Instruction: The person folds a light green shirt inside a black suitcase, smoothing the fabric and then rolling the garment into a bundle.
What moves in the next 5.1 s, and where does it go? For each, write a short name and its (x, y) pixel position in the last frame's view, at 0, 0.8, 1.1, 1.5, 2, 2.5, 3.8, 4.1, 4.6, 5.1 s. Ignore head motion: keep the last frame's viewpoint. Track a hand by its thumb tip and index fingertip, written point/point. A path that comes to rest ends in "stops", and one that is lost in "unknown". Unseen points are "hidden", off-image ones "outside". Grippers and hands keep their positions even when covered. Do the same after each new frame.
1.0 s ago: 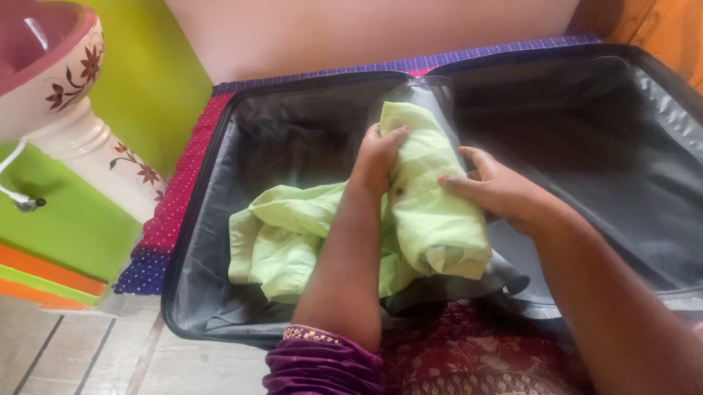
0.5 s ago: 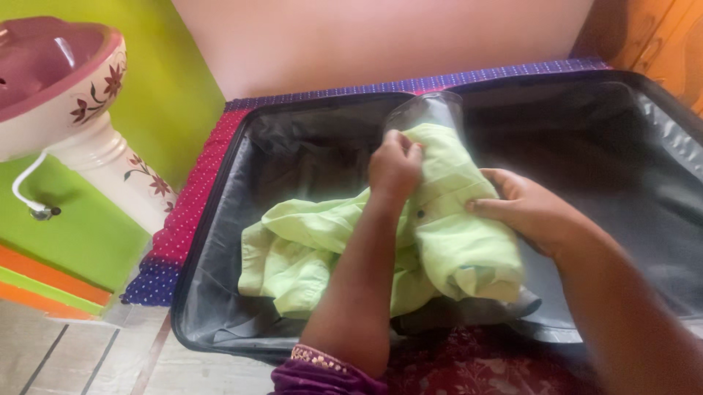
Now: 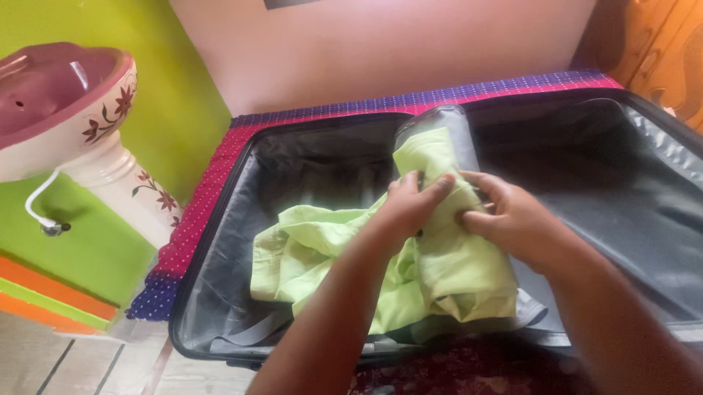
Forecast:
light green shirt: (445, 236) (375, 229) (390, 218) (460, 201) (460, 212) (416, 226) (377, 201) (383, 202) (379, 211) (370, 203)
left hand: (452, 177)/(418, 173) (364, 187)/(374, 182) (379, 170)/(395, 167) (456, 144)/(448, 136) (441, 166)/(420, 150) (442, 169)/(405, 174) (330, 172)/(367, 161) (341, 162)/(369, 162) (359, 161)/(355, 162) (328, 171)/(353, 160)
right hand: (458, 216)/(457, 180) (444, 239)/(440, 203) (454, 221)/(441, 212) (496, 177)/(462, 187) (487, 184)/(468, 189) (464, 209)/(439, 180) (398, 141)/(374, 164) (405, 144)/(382, 157) (378, 159)/(382, 134) (339, 199)/(352, 155)

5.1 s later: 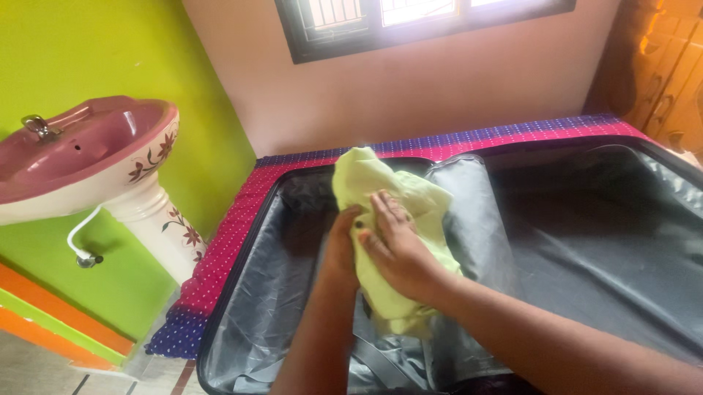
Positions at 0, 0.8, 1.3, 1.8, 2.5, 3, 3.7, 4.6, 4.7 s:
light green shirt: (393, 239) (376, 233) (386, 240) (401, 254) (403, 272) (397, 271) (354, 246) (405, 227) (417, 220)
left hand: (354, 209)/(376, 199) (328, 210)/(354, 198) (339, 215)/(373, 200) (362, 224)/(393, 212) (362, 231)/(388, 220) (357, 222)/(380, 216) (304, 239)/(320, 211) (321, 220)/(339, 204) (333, 211)/(351, 194)
right hand: (365, 235)/(377, 195) (401, 213)/(410, 180) (398, 211)/(392, 188) (430, 189)/(392, 210) (412, 215)/(400, 206) (418, 218)/(411, 218) (402, 265)/(398, 227) (464, 209)/(454, 191) (475, 200)/(467, 183)

